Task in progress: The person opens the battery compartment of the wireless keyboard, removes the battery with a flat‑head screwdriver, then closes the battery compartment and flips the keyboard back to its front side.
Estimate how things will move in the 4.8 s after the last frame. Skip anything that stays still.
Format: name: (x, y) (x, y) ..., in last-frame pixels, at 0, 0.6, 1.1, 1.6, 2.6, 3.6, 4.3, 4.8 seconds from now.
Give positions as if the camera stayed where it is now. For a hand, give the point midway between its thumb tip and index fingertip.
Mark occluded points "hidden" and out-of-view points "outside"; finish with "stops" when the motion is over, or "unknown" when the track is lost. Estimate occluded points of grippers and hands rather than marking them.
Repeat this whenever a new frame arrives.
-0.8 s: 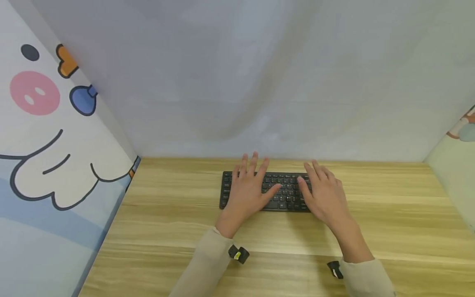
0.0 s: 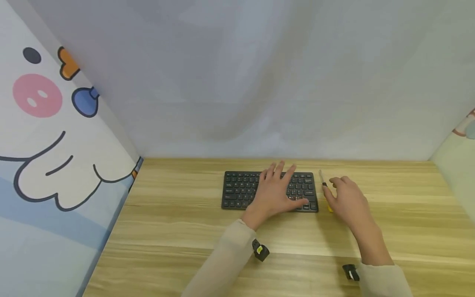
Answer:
black wireless keyboard: (270, 191) (270, 191) (270, 191) (270, 190) (274, 186) (280, 176) (276, 172) (270, 176)
left hand: (294, 180) (302, 186) (305, 188) (306, 188) (311, 179) (307, 159) (290, 148) (273, 147)
right hand: (319, 183) (322, 191) (321, 194) (321, 195) stops

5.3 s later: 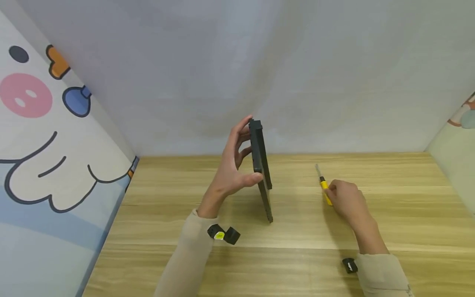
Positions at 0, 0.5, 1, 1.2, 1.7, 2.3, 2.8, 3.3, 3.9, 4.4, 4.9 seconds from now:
black wireless keyboard: (262, 171) (259, 173) (260, 172) (261, 172) (260, 171) (261, 171) (259, 174) (257, 176) (254, 179) (255, 183) (255, 187)
left hand: (252, 142) (244, 143) (244, 141) (245, 141) (240, 140) (233, 140) (222, 148) (215, 157) (208, 168) (210, 176) (210, 181)
right hand: (318, 189) (316, 181) (285, 190) (279, 195) (271, 200) (278, 198) (285, 195) (289, 193) (292, 188) stops

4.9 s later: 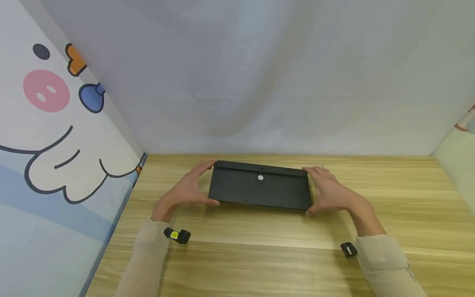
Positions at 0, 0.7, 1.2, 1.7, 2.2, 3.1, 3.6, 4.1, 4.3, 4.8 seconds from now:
left hand: (216, 179) (218, 185) (218, 188) (218, 190) (220, 186) (249, 176) (261, 176) stops
right hand: (297, 187) (294, 187) (293, 189) (294, 190) (294, 185) (285, 176) (282, 176) stops

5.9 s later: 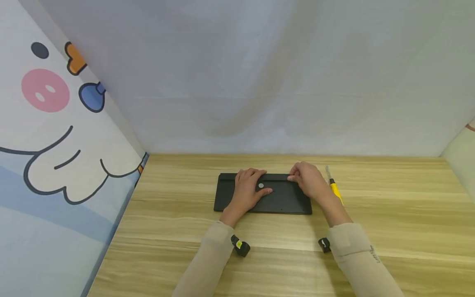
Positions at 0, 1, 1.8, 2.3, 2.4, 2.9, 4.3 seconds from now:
black battery cover: (289, 177) (289, 176) (290, 169) (293, 165) stops
right hand: (284, 176) (286, 173) (285, 169) (288, 164) (289, 163) (292, 165) (291, 167)

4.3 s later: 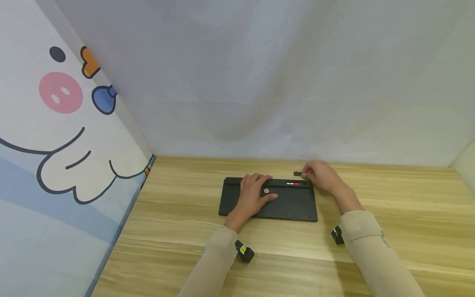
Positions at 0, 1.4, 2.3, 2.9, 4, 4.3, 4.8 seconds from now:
yellow-handled screwdriver: hidden (340, 196) (342, 192) (338, 183) (320, 182) (318, 182) (312, 180)
right hand: (296, 174) (327, 188) (331, 189) (325, 182) (307, 183) (306, 184) (302, 183)

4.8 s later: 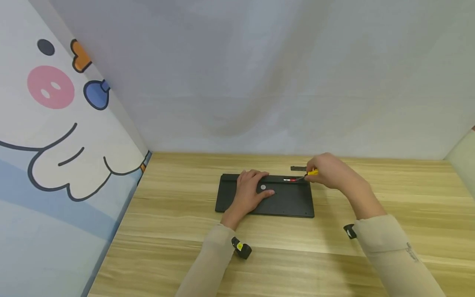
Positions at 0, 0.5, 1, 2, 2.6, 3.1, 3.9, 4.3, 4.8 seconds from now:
yellow-handled screwdriver: (310, 174) (304, 174) (308, 174) (318, 177) stops

